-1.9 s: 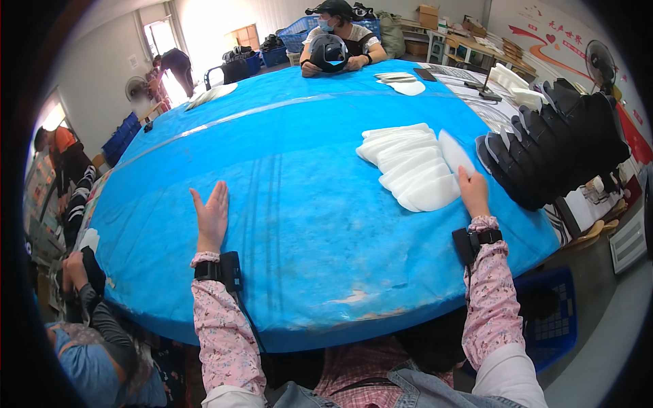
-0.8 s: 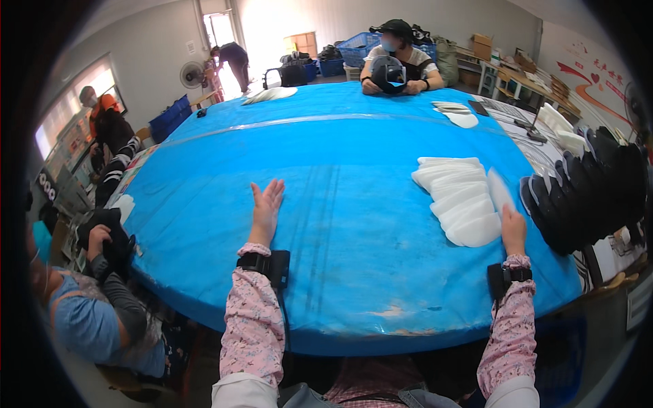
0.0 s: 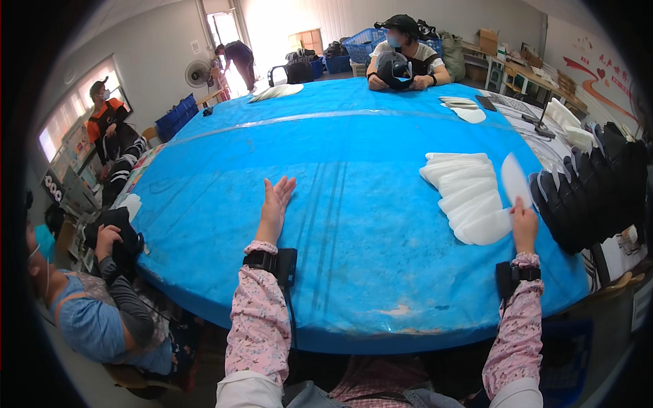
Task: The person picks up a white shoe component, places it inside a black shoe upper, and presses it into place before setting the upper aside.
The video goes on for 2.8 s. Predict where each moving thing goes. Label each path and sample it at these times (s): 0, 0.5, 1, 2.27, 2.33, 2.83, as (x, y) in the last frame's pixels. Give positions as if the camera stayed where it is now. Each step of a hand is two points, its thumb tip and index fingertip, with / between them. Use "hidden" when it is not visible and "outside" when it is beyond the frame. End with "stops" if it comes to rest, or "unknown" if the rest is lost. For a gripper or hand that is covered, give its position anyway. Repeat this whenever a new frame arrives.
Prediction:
white oval shoe component: (515, 182) (509, 191) (509, 191) (508, 192) (508, 193) (506, 182)
left hand: (265, 179)/(286, 177) (292, 184)/(303, 180) (295, 186)/(303, 182) unknown
right hand: (517, 197)/(511, 216) (508, 202)/(506, 224) (507, 202)/(505, 225) (505, 203)/(502, 223) (505, 202)/(501, 223) (512, 200)/(511, 203)

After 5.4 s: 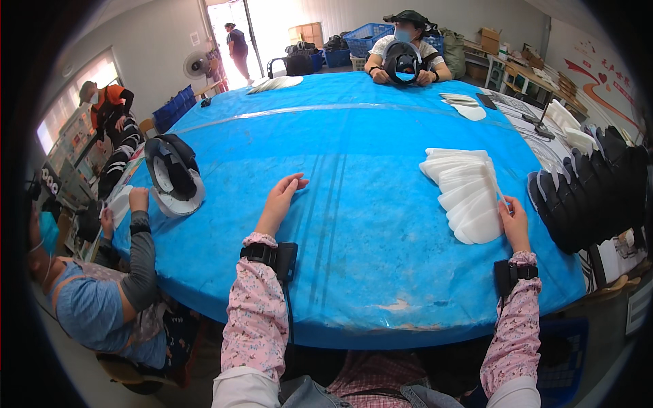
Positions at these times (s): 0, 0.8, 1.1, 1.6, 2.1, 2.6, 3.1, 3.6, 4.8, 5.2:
black shoe upper with gray lining: (174, 174) (174, 174) (174, 174) (247, 170) (246, 171) (343, 179) (342, 174) (343, 178) (361, 165) (361, 163)
right hand: (499, 203)/(501, 199) (505, 198)/(502, 200) (505, 197)/(502, 197) (503, 204)/(508, 199) (502, 203)/(503, 200) (467, 201)/(467, 189) (393, 213)/(405, 183) (387, 220)/(400, 193) (406, 181)/(404, 169) (401, 184)/(403, 168)

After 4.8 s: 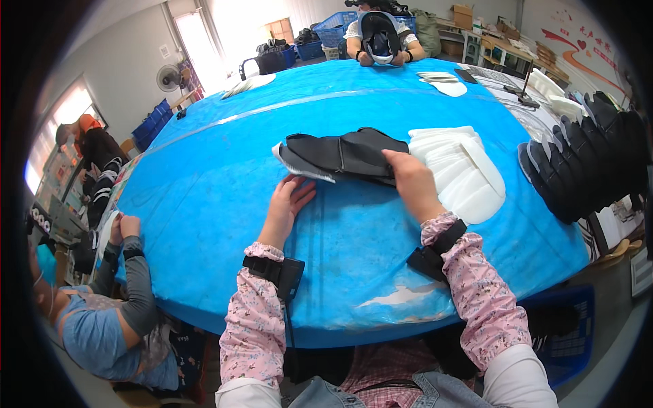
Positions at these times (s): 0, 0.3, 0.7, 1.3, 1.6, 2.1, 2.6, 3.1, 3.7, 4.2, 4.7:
black shoe upper with gray lining: (343, 156) (343, 155) (331, 164) (303, 161) (372, 170) (399, 200) (410, 261) (364, 294) (384, 242) (421, 239) (416, 240)
left hand: (294, 179)/(299, 171) (295, 179)/(301, 172) (284, 174)/(293, 166) (303, 177)/(294, 156) (330, 200)/(325, 181) (346, 223)/(347, 205) (322, 233)/(343, 226) (325, 247)/(351, 227) (357, 194)/(379, 177) (386, 237)/(399, 223) (377, 252)/(388, 226)
right hand: (392, 167)/(388, 155) (387, 171)/(387, 154) (394, 163)/(391, 153) (358, 218)/(366, 166) (409, 204)/(412, 181) (435, 201)/(436, 187) (442, 233)/(436, 210) (427, 254)/(412, 230) (429, 232)/(428, 219) (449, 222)/(449, 213) (444, 231)/(447, 215)

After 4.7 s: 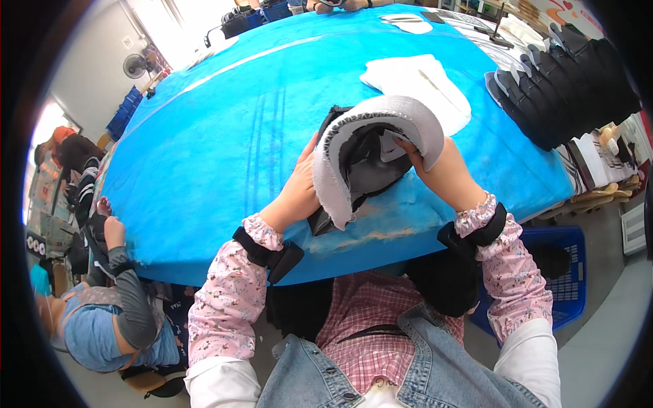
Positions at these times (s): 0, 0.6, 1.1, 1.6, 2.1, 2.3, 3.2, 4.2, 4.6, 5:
black shoe upper with gray lining: (372, 158) (313, 139) (339, 145) (346, 145) (354, 151) (354, 155) (294, 174) (328, 177) (331, 175) (333, 174)
left hand: (338, 177)/(347, 151) (277, 176)/(276, 149) (293, 175)/(285, 142) (298, 179)/(300, 151) (307, 188)/(302, 156) (303, 190)/(296, 156) (254, 193)/(186, 159) (278, 205)/(237, 162) (278, 203)/(239, 159) (286, 193)/(228, 154)
right hand: (402, 147)/(403, 131) (374, 156)/(375, 139) (429, 227)/(450, 140) outside outside (365, 381)/(345, 375) outside outside outside outside

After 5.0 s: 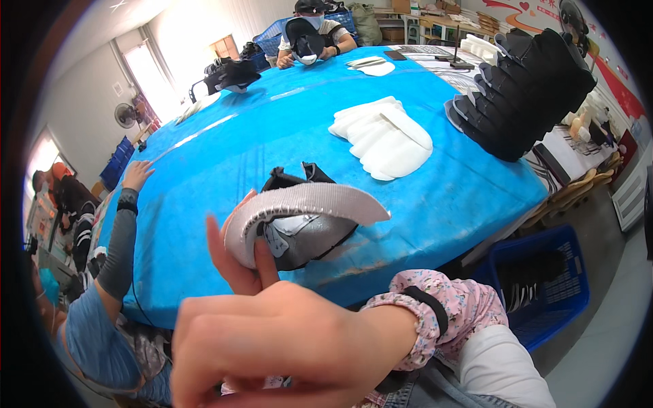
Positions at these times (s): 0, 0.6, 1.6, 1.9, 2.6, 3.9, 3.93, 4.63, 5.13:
white oval shoe component: (407, 128) (402, 120) (371, 135) (370, 137) (402, 85) (311, 163) (314, 160) (306, 176) (294, 174)
black shoe upper with gray lining: (301, 219) (302, 195) (276, 159) (269, 166) (278, 143) (308, 121) stops
left hand: (264, 238)/(216, 208) (275, 213)/(272, 199) (251, 191)/(241, 175) (242, 190)/(232, 173) (259, 161)/(247, 145) (278, 173)/(273, 139) (284, 173)/(276, 139) (273, 183)/(288, 136) (288, 172)/(291, 161)
right hand: outside/(224, 403) (402, 125)/(411, 113) (380, 149)/(387, 126) (384, 150)/(386, 125) (422, 104)/(424, 100) (332, 141)/(327, 150) (337, 137)/(331, 147) (320, 142)/(317, 159) (300, 174)/(294, 169)

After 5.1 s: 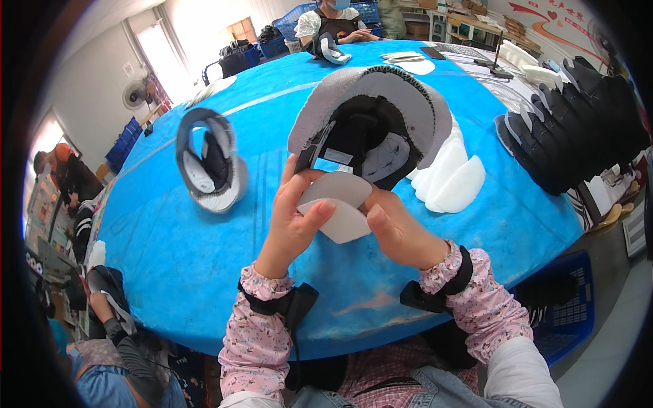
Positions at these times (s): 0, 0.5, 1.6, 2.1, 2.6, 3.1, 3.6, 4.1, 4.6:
white oval shoe component: (339, 204) (334, 208) (335, 203) (339, 197) (339, 194) (359, 193) (355, 196) stops
black shoe upper with gray lining: (367, 133) (371, 138) (375, 139) (366, 137) (349, 136) (361, 139) (371, 139) stops
left hand: (333, 204)/(331, 182) (328, 188)/(328, 189) (328, 185)/(331, 184) (317, 180)/(329, 166) (287, 181)/(309, 146) (302, 183)/(318, 151) (309, 183)/(328, 154) stops
right hand: (355, 215)/(339, 198) (347, 215)/(373, 212) (348, 204)/(368, 208) (357, 195)/(375, 203) (348, 189)/(363, 198) (365, 186)/(378, 196) (363, 191)/(377, 200) stops

